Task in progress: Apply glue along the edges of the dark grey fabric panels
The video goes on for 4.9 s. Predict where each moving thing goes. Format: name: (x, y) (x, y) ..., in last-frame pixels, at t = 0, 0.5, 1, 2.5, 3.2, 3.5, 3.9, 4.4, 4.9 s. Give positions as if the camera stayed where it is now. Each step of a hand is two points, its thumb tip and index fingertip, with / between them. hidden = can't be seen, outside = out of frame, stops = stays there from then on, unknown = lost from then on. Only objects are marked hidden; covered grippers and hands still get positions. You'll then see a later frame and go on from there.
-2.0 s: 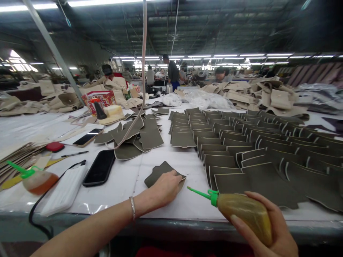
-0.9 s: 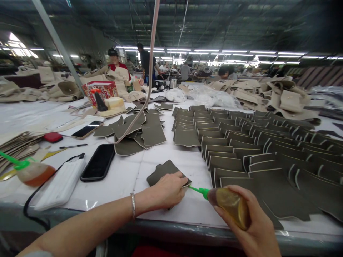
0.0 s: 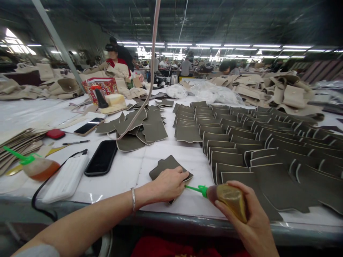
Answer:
amber glue bottle with green nozzle: (227, 200) (220, 218) (225, 212) (223, 221) (222, 216) (221, 218) (220, 218) (224, 216) (226, 203)
right hand: (219, 202)/(227, 188) (216, 214)/(224, 198) (217, 213)/(227, 198) (214, 223)/(225, 205) (217, 215)/(225, 201) (215, 216)/(223, 202) (215, 215)/(223, 202) (216, 214)/(224, 199) (219, 201)/(229, 189)

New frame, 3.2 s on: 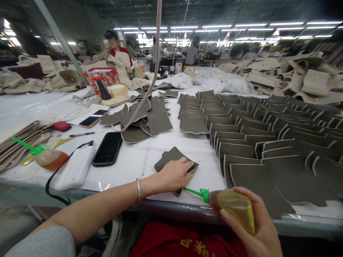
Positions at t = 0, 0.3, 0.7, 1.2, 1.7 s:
amber glue bottle with green nozzle: (232, 207) (230, 209) (229, 209) (233, 207) (236, 194)
right hand: (227, 206)/(235, 193) (225, 207)/(232, 193) (225, 206)/(232, 193) (225, 205)/(233, 190) (229, 192)/(239, 180)

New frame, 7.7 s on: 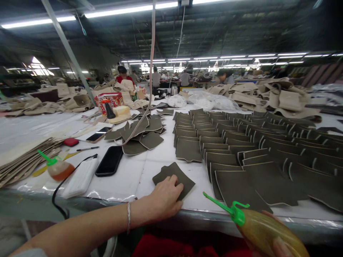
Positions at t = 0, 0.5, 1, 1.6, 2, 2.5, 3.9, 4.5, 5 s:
amber glue bottle with green nozzle: hidden hidden hidden (219, 190) (219, 189) (222, 189) (215, 215) (216, 209) (217, 207)
dark grey fabric panel: (173, 181) (172, 178) (169, 173) stops
left hand: (181, 202)/(182, 192) (180, 196)/(182, 189) (182, 179)/(188, 177) (181, 180)/(187, 178) stops

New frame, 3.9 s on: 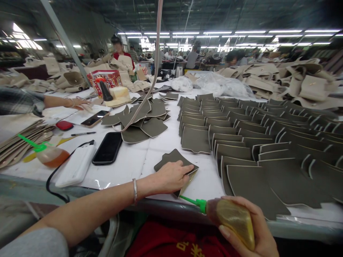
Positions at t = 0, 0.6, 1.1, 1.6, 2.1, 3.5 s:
amber glue bottle with green nozzle: (230, 218) (233, 212) (233, 210) (239, 199) (240, 191) (234, 201)
right hand: (225, 217)/(233, 199) (227, 212)/(235, 197) (226, 211)/(235, 194) (231, 201)/(242, 188) (233, 192)/(245, 179) (230, 193)/(238, 183)

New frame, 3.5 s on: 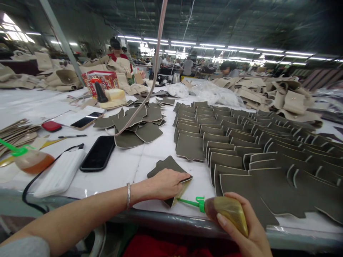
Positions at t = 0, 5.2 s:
dark grey fabric panel: (169, 175) (191, 151)
dark grey fabric panel: (148, 132) (163, 182)
left hand: (181, 184)/(192, 179) (169, 206)/(177, 182)

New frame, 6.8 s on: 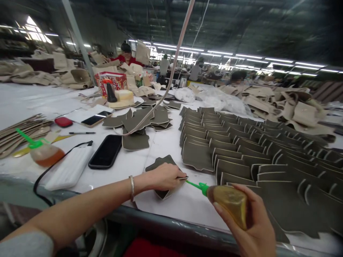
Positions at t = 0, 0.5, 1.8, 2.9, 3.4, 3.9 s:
amber glue bottle with green nozzle: (228, 202) (223, 200) (218, 211) (212, 222) (223, 209) (223, 203)
right hand: (220, 201)/(233, 187) (215, 199)/(226, 186) (210, 211)/(221, 199) (204, 224)/(215, 205) (212, 212)/(229, 198) (214, 204)/(231, 191)

